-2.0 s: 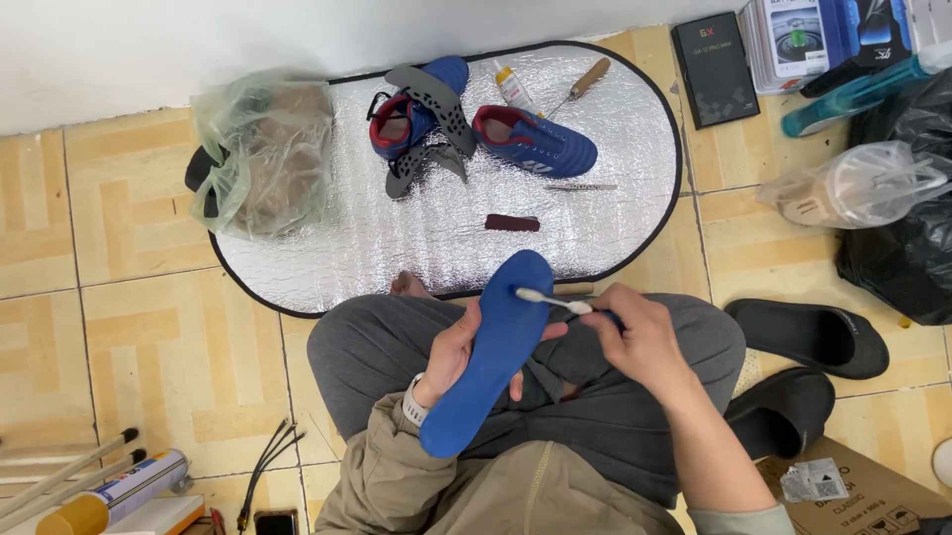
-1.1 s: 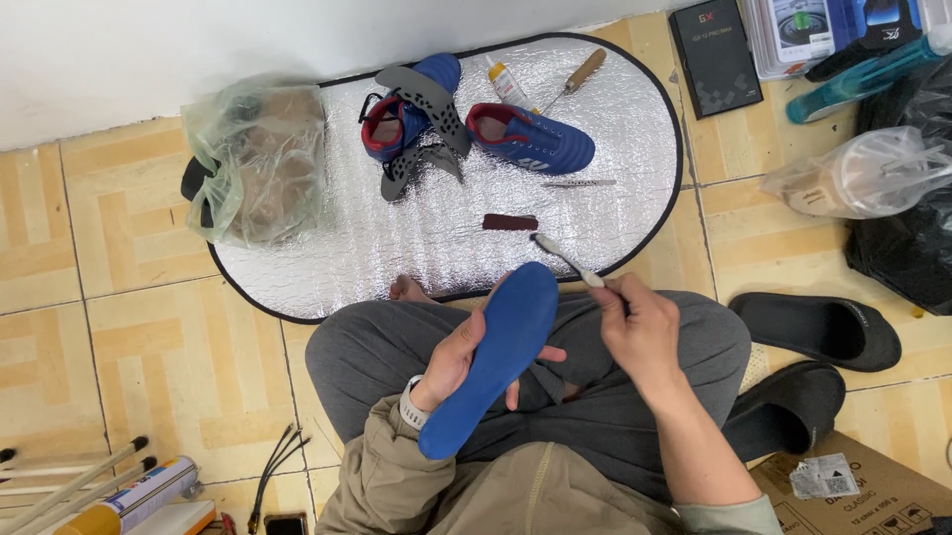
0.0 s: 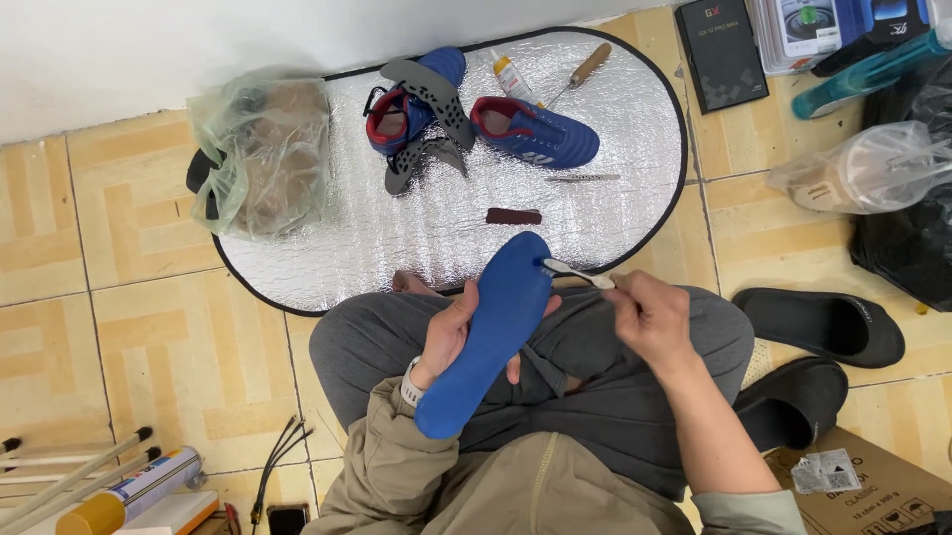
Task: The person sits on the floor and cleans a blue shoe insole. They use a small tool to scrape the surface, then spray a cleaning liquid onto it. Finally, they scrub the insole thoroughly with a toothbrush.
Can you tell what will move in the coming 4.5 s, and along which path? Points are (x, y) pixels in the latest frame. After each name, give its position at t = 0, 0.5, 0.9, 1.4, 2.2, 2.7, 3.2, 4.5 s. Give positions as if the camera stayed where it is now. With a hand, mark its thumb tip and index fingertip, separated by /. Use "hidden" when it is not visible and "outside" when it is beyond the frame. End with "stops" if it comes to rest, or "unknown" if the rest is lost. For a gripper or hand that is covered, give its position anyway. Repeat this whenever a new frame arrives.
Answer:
blue shoe insole: (492, 331) (488, 331) (492, 323) (496, 320) (504, 332) (513, 337) (492, 328) (540, 280)
white and blue toothbrush: (599, 281) (585, 310) (606, 283) (564, 343) (607, 284) (576, 329) (742, 304) (695, 329)
left hand: (469, 274)/(529, 267) (465, 265)/(540, 271) (465, 268)/(525, 265) (472, 270)/(533, 258) (499, 263)/(550, 254) (505, 279)/(555, 276) (476, 275)/(500, 269) (528, 245)/(571, 266)
right hand: (608, 283)/(611, 290) (595, 306)/(600, 318) (611, 283)/(616, 285) (577, 341)/(580, 345) (623, 267)/(621, 282) (584, 309)/(584, 318) (746, 327)/(751, 313) (696, 358)/(701, 342)

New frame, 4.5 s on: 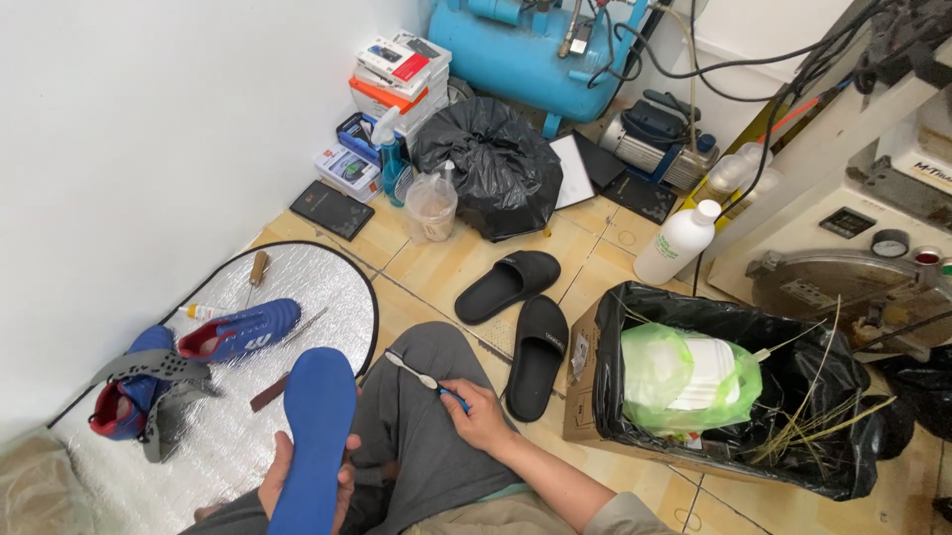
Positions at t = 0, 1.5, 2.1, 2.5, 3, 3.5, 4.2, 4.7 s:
blue shoe insole: (315, 449) (286, 481) (282, 457) (207, 459) (218, 441) (228, 473) (205, 467) (215, 468)
white and blue toothbrush: (428, 382) (835, 359) (507, 377) (293, 388) (299, 431) (291, 408) (315, 370) (329, 420)
left hand: (279, 435)/(334, 419) (260, 461)/(322, 422) (239, 446)/(301, 415) (159, 462)/(235, 454) (175, 438)/(226, 442) (201, 465)/(240, 435) (158, 460)/(224, 474) (174, 468)/(241, 476)
right hand: (446, 397)/(440, 386) (847, 359)/(839, 346) outside (314, 392)/(311, 387) (308, 414)/(311, 419) (294, 398)/(301, 403) (321, 361)/(322, 363) (337, 419)/(336, 412)

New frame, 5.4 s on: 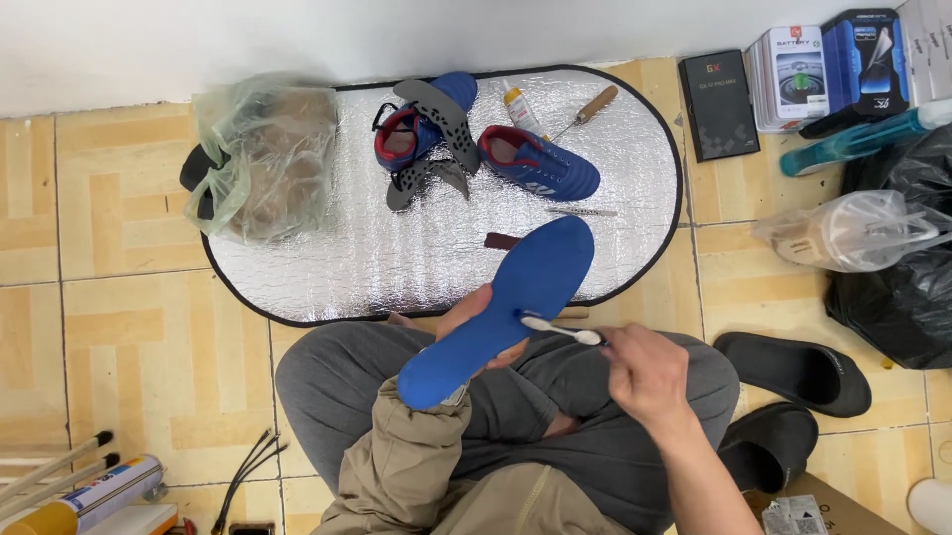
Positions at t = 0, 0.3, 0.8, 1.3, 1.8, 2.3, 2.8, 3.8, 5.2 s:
blue shoe insole: (504, 312) (497, 310) (515, 320) (522, 314) (508, 308) (512, 314) (521, 324) (519, 328) (540, 315)
white and blue toothbrush: (588, 337) (601, 339) (641, 306) (613, 342) (569, 349) (624, 297) (610, 306) (575, 343) (567, 314)
left hand: (482, 288)/(523, 305) (473, 266)/(502, 341) (479, 309)/(536, 339) (455, 291)/(524, 230) (435, 272)/(509, 216) (455, 259)/(542, 237) (464, 270)/(550, 253) (481, 269)/(555, 258) (475, 268)/(533, 232)
right hand: (600, 337)/(597, 334) (610, 347)/(605, 337) (644, 322)/(629, 320) (621, 360)/(625, 350) (586, 374)/(588, 363) (634, 322)/(634, 307) (620, 325)/(619, 314) (590, 356)/(586, 347) (583, 339)/(584, 320)

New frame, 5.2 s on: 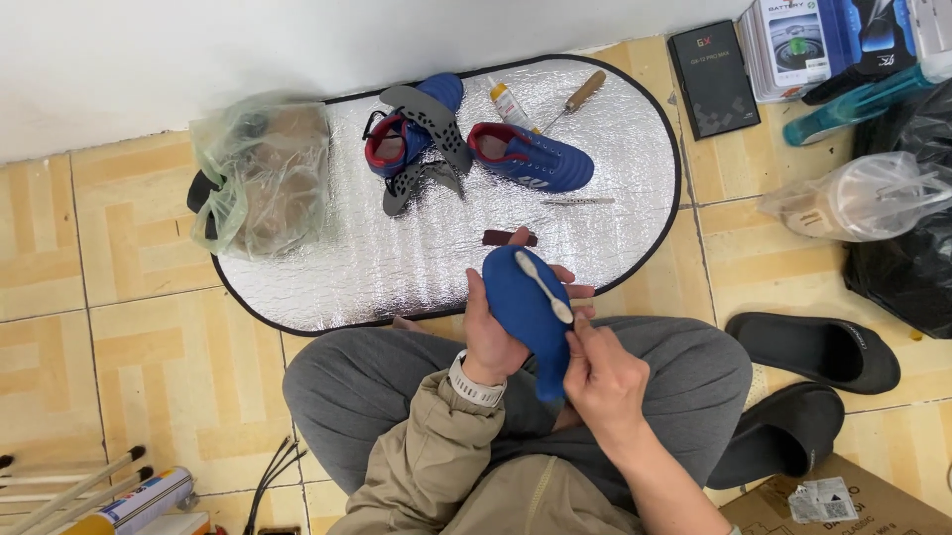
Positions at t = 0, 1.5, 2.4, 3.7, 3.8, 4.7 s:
blue shoe insole: (533, 312) (526, 331) (521, 318) (608, 340) (635, 345) (644, 398)
white and blue toothbrush: (561, 309) (581, 305) (556, 316) (708, 325) (746, 319) (787, 364)
left hand: (464, 269)/(523, 229) (480, 287)/(529, 250) (461, 277)/(513, 234) (553, 351)/(585, 273) (577, 363)/(622, 290) (623, 368)/(690, 340)
right hand: (580, 334)/(578, 315) (596, 331)/(597, 311) (573, 341)/(573, 320) (709, 357)/(689, 351) (743, 352)/(720, 345) (786, 394)/(791, 383)

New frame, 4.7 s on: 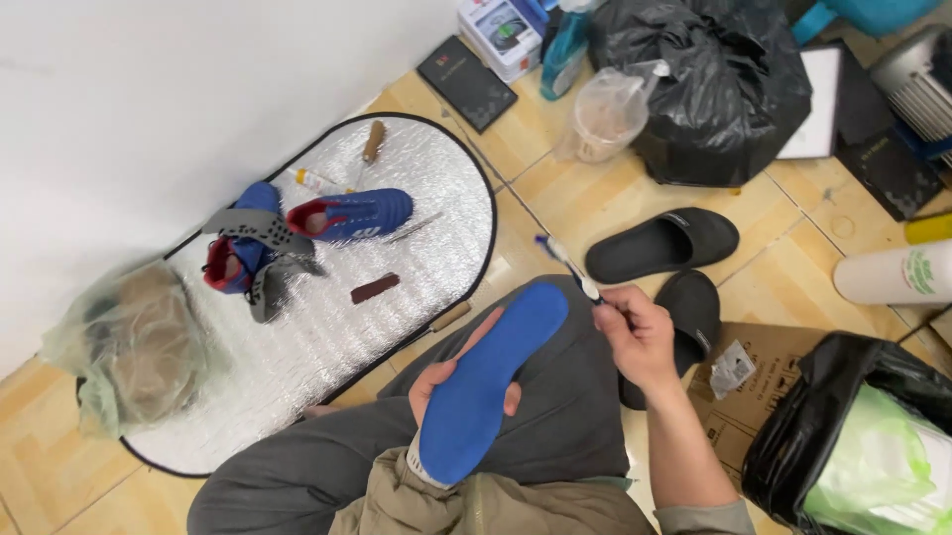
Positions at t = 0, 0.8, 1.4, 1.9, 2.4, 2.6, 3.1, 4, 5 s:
blue shoe insole: (485, 383) (367, 444) (376, 445) (381, 444) (389, 434) (388, 439) (390, 459) (401, 406) (393, 406)
white and blue toothbrush: (589, 288) (493, 345) (465, 358) (452, 394) (457, 369) (466, 360) (441, 380) (447, 331) (448, 329)
left hand: (452, 371)/(500, 315) (346, 391)/(373, 311) (360, 394)/(381, 313) (360, 399)/(381, 322) (361, 359)/(383, 310) (364, 358)/(385, 316) (333, 367)/(393, 316) (353, 365)/(396, 328) (347, 341)/(409, 314)
right hand: (602, 311)/(599, 301) (510, 347)/(507, 344) (480, 360)/(478, 361) (479, 396)/(465, 389) (485, 376)/(469, 368) (495, 366)/(480, 359) (459, 387)/(457, 385) (460, 332)/(462, 333) (466, 306)/(462, 322)

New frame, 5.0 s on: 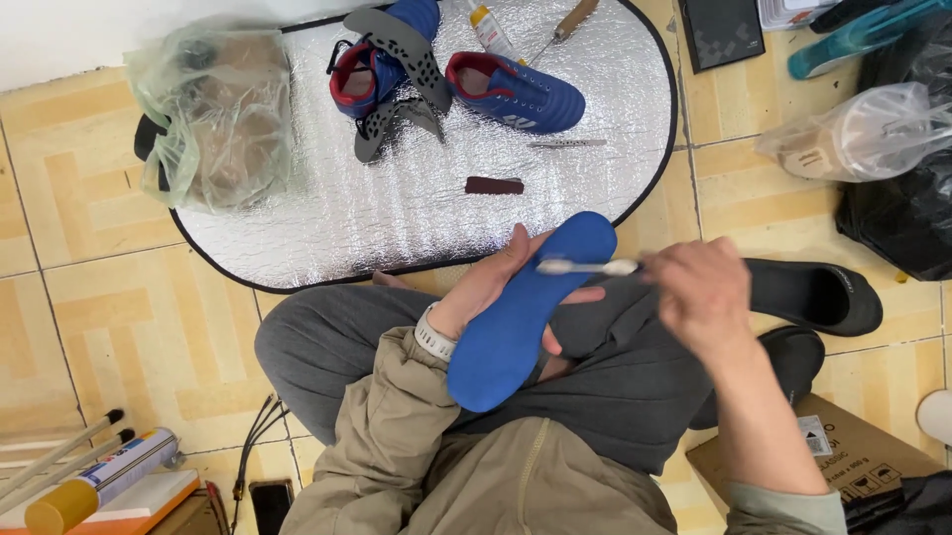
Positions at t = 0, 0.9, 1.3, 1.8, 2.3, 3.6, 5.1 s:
blue shoe insole: (521, 312) (535, 325) (533, 324) (539, 326) (545, 330) (520, 313) (574, 334)
white and blue toothbrush: (619, 267) (592, 305) (604, 286) (574, 300) (609, 260) (689, 223) outside
left hand: (514, 222)/(579, 226) (521, 215)/(598, 231) (527, 222)/(615, 249) (541, 218)/(615, 248) (545, 223)/(615, 246) (532, 234)/(591, 229) (578, 259)/(628, 265)
right hand: (659, 256)/(638, 269) (628, 284)/(611, 289) (630, 251)/(641, 261) (587, 276)/(613, 274) (632, 219)/(646, 235) (738, 225)/(723, 214) (913, 464)/(947, 466)

